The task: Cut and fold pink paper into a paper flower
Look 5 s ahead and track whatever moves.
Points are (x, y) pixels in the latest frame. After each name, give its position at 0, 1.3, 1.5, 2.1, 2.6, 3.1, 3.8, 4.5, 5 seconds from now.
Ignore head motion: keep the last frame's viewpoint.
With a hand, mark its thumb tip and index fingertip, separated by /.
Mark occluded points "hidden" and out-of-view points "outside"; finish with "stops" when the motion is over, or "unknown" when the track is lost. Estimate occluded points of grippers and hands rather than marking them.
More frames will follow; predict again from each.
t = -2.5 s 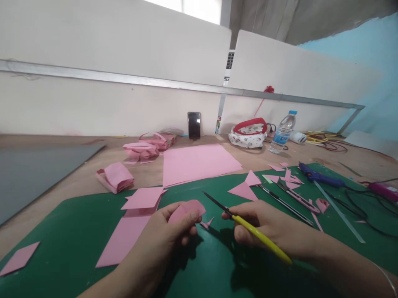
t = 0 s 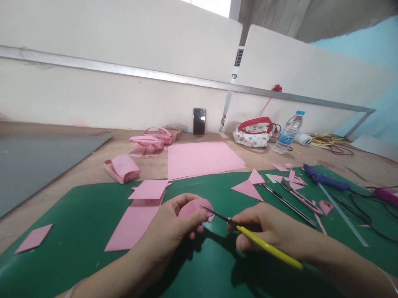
yellow-handled scissors: (241, 229) (234, 244) (235, 242) (234, 247) (235, 248) (235, 245) (256, 223) (252, 220) (260, 214)
folded pink paper flower: (196, 208) (204, 225) (204, 226) (205, 232) (205, 233) (206, 232) (221, 256) (224, 228) (224, 222)
left hand: (214, 210)/(207, 208) (223, 235)/(211, 198) (223, 233)/(212, 198) (230, 241)/(216, 205) (229, 238)/(216, 204) (230, 240)/(215, 204) (242, 276)/(225, 211) (231, 233)/(226, 238) (209, 229)/(220, 233)
right hand: (229, 251)/(254, 250) (223, 289)/(221, 251) (219, 278)/(222, 253) (224, 254)/(211, 233) (218, 258)/(208, 244) (224, 253)/(214, 238) (242, 247)/(228, 222) (238, 231)/(227, 208) (233, 217)/(232, 204)

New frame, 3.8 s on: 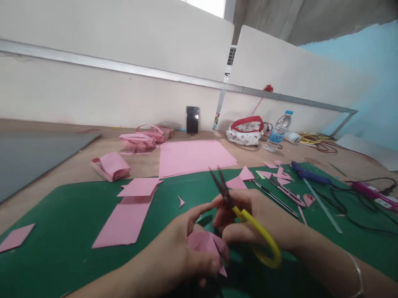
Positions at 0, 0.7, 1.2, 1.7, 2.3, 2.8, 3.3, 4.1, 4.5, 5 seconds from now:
yellow-handled scissors: (239, 215) (237, 213) (244, 207) (242, 212) (240, 212) (232, 215) (229, 217) (221, 228) (217, 232) (218, 228)
folded pink paper flower: (208, 248) (211, 221) (210, 215) (216, 214) (194, 199) (197, 202) (202, 211) (189, 199) (183, 194) (183, 194)
left hand: (225, 264)/(215, 206) (218, 225)/(213, 231) (196, 222)/(207, 226) (211, 207)/(208, 224) (202, 199)/(198, 213) (203, 204)/(201, 207) (218, 223)/(212, 218) unknown
right hand: (226, 237)/(215, 215) (223, 223)/(214, 202) (219, 210)/(219, 199) (226, 222)/(217, 191) (217, 226)/(215, 200) (209, 227)/(211, 198) (212, 234)/(210, 205) (209, 255)/(209, 220) (209, 249)/(204, 221) (206, 237)/(214, 233)

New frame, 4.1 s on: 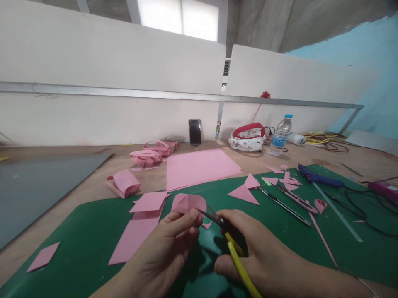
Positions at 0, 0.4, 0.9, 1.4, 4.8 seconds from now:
right hand: (217, 268)/(215, 232) (218, 262)/(212, 233) (214, 250)/(221, 245) (215, 248)/(231, 249) (224, 247)/(213, 218)

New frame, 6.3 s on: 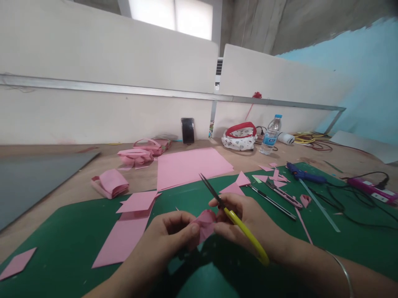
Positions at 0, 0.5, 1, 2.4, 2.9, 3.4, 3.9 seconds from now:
right hand: (214, 232)/(209, 211) (213, 225)/(211, 207) (215, 220)/(213, 204) (207, 226)/(210, 203) (209, 229)/(211, 199) (201, 238)/(207, 204) (208, 233)/(209, 205)

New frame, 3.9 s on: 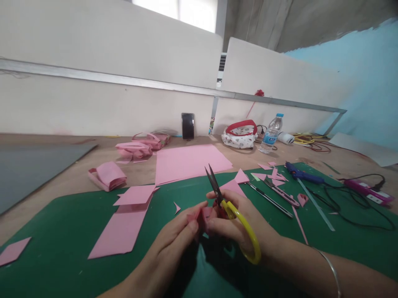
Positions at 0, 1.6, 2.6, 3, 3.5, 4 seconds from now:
yellow-handled scissors: (229, 209) (232, 205) (233, 205) stops
right hand: (207, 228)/(208, 200) (209, 226)/(211, 203) (207, 220)/(212, 202) (208, 216)/(212, 199) stops

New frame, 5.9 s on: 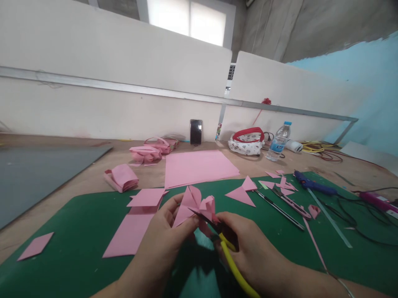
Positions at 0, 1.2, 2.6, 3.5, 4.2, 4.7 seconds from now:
yellow-handled scissors: (223, 240) (221, 244) (233, 220) (235, 217) (245, 231) (244, 233)
folded pink paper flower: (196, 209) (196, 213) (204, 222) (199, 218) stops
left hand: (205, 213)/(199, 194) (204, 214)/(200, 200) (215, 230)/(213, 236) (211, 223)/(203, 234) unknown
right hand: (216, 246)/(208, 233) (211, 244)/(205, 244) (212, 230)/(215, 210) (219, 227)/(218, 207) (237, 250)/(239, 242) (238, 254)/(251, 245)

